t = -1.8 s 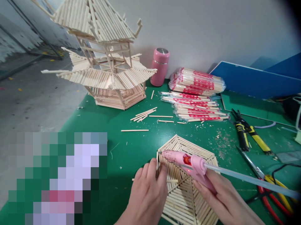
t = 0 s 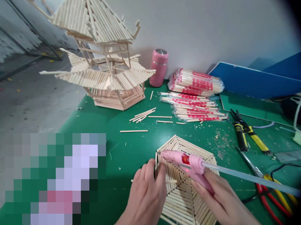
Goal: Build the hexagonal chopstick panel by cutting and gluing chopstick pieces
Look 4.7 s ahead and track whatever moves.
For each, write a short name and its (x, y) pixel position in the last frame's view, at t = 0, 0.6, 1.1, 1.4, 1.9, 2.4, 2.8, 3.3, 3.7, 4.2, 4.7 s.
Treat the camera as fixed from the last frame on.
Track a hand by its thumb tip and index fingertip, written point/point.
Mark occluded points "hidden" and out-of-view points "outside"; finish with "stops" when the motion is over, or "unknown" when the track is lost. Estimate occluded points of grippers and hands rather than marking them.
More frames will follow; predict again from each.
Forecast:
pink hot glue gun: (190, 163) (192, 163) (192, 164) (192, 165) (192, 165) (192, 164) (191, 162) (192, 164) (193, 163) (194, 161) (196, 161)
left hand: (156, 179)/(162, 165) (156, 179)/(163, 165) (157, 179)/(163, 164) (156, 179)/(163, 164) (157, 179)/(163, 168) (157, 180)/(162, 176) (157, 179)/(162, 176) (157, 180)/(162, 176) (156, 180)/(162, 175) (157, 181)/(163, 176) (156, 182)/(161, 174)
right hand: (198, 189)/(191, 163) (198, 188)/(190, 162) (198, 186)/(189, 161) (198, 188)/(188, 162) (198, 189)/(188, 163) (198, 185)/(187, 160) (196, 183)/(186, 157) (197, 185)/(185, 160) (197, 183)/(186, 158) (198, 183)/(187, 158) (199, 182)/(189, 163)

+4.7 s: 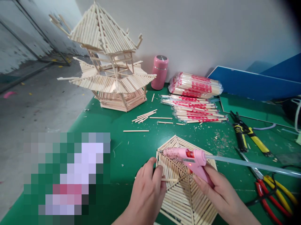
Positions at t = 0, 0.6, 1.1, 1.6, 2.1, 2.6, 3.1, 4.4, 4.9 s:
pink hot glue gun: (194, 159) (200, 156) (206, 146) (202, 145) stops
right hand: (196, 178)/(187, 160) (204, 172)/(197, 162) (211, 162)/(206, 156) (186, 176)/(176, 163) (176, 176)/(167, 164) stops

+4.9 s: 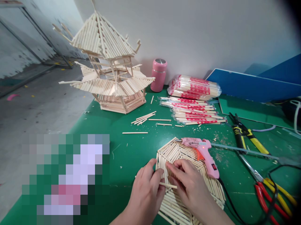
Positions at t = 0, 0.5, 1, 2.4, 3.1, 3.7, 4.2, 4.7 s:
pink hot glue gun: (201, 148) (201, 148) (201, 148) (212, 144) (194, 160) (192, 159) (191, 160) (192, 166)
cut wooden chopstick piece: (162, 184) (162, 183) (141, 168) (141, 167) outside outside outside outside
left hand: (156, 180)/(163, 175) (156, 180)/(162, 173) (149, 172)/(150, 168) (139, 174)/(146, 168) (157, 222)/(165, 206) (160, 220)/(165, 207) stops
right hand: (174, 178)/(165, 165) (174, 177)/(165, 165) (182, 178)/(175, 165) (211, 160)/(209, 154) (194, 181)/(190, 161) (193, 180)/(187, 162) (191, 178)/(186, 162) (194, 187)/(188, 165)

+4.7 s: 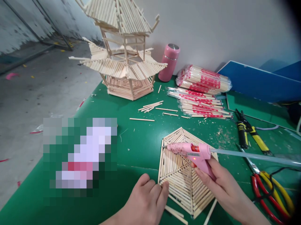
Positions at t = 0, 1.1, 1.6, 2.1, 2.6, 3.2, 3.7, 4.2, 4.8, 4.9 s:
pink hot glue gun: (197, 153) (198, 175) (200, 181) (200, 192) (199, 192) (198, 180) (197, 181) (196, 179) (196, 174) (195, 174)
cut wooden chopstick piece: (170, 211) (170, 214) (168, 224) stops
left hand: (165, 197)/(168, 185) (162, 199)/(169, 186) (161, 205)/(165, 192) (160, 208)/(166, 193) (160, 208)/(166, 193) (161, 206)/(166, 193) (159, 204)/(165, 193) (162, 202)/(165, 194) stops
right hand: (198, 170)/(193, 151) (203, 195)/(194, 172) (206, 203)/(195, 175) (208, 213)/(192, 186) (208, 212)/(191, 186) (205, 201)/(193, 177) (206, 202)/(193, 178) (205, 200)/(192, 174) (203, 192)/(192, 169) (203, 191)/(190, 169)

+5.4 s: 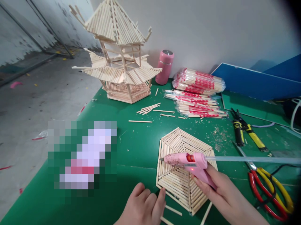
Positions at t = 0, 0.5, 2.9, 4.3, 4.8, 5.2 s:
pink hot glue gun: (193, 163) (191, 165) (191, 148) (192, 142) (192, 145) (191, 142)
cut wooden chopstick piece: (165, 220) (165, 220) (160, 182) (144, 149) stops
left hand: (161, 197)/(163, 191) (161, 196)/(164, 190) (153, 183)/(156, 167) (143, 155)/(145, 156) stops
right hand: (199, 180)/(188, 160) (196, 181)/(186, 161) (195, 163)/(187, 148) (194, 156)/(188, 142) (194, 159)/(187, 144) (193, 156)/(187, 141)

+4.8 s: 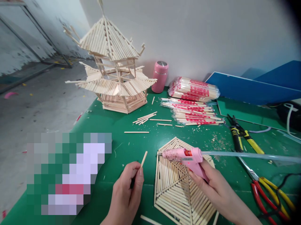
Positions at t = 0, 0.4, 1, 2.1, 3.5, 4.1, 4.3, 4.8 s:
pink hot glue gun: (190, 157) (190, 155) (191, 154) (190, 153) (193, 151) (226, 142) (219, 142) (223, 144)
cut wooden chopstick piece: (141, 165) (142, 165) (149, 168) (148, 166) (147, 166) (145, 174) (149, 176) (155, 176)
left hand: (142, 171)/(143, 174) (141, 173)/(143, 174) (148, 174)/(152, 171) (147, 169)/(149, 171) (147, 171)/(149, 170) (149, 166)/(146, 172) (154, 163)/(150, 173) (155, 164)/(153, 172)
right hand: (193, 174)/(186, 157) (192, 170)/(185, 153) (193, 171)/(186, 155) (191, 168)/(186, 154) (194, 167)/(188, 153) (226, 151)/(223, 150) (225, 151)/(227, 146) (171, 149)/(164, 146)

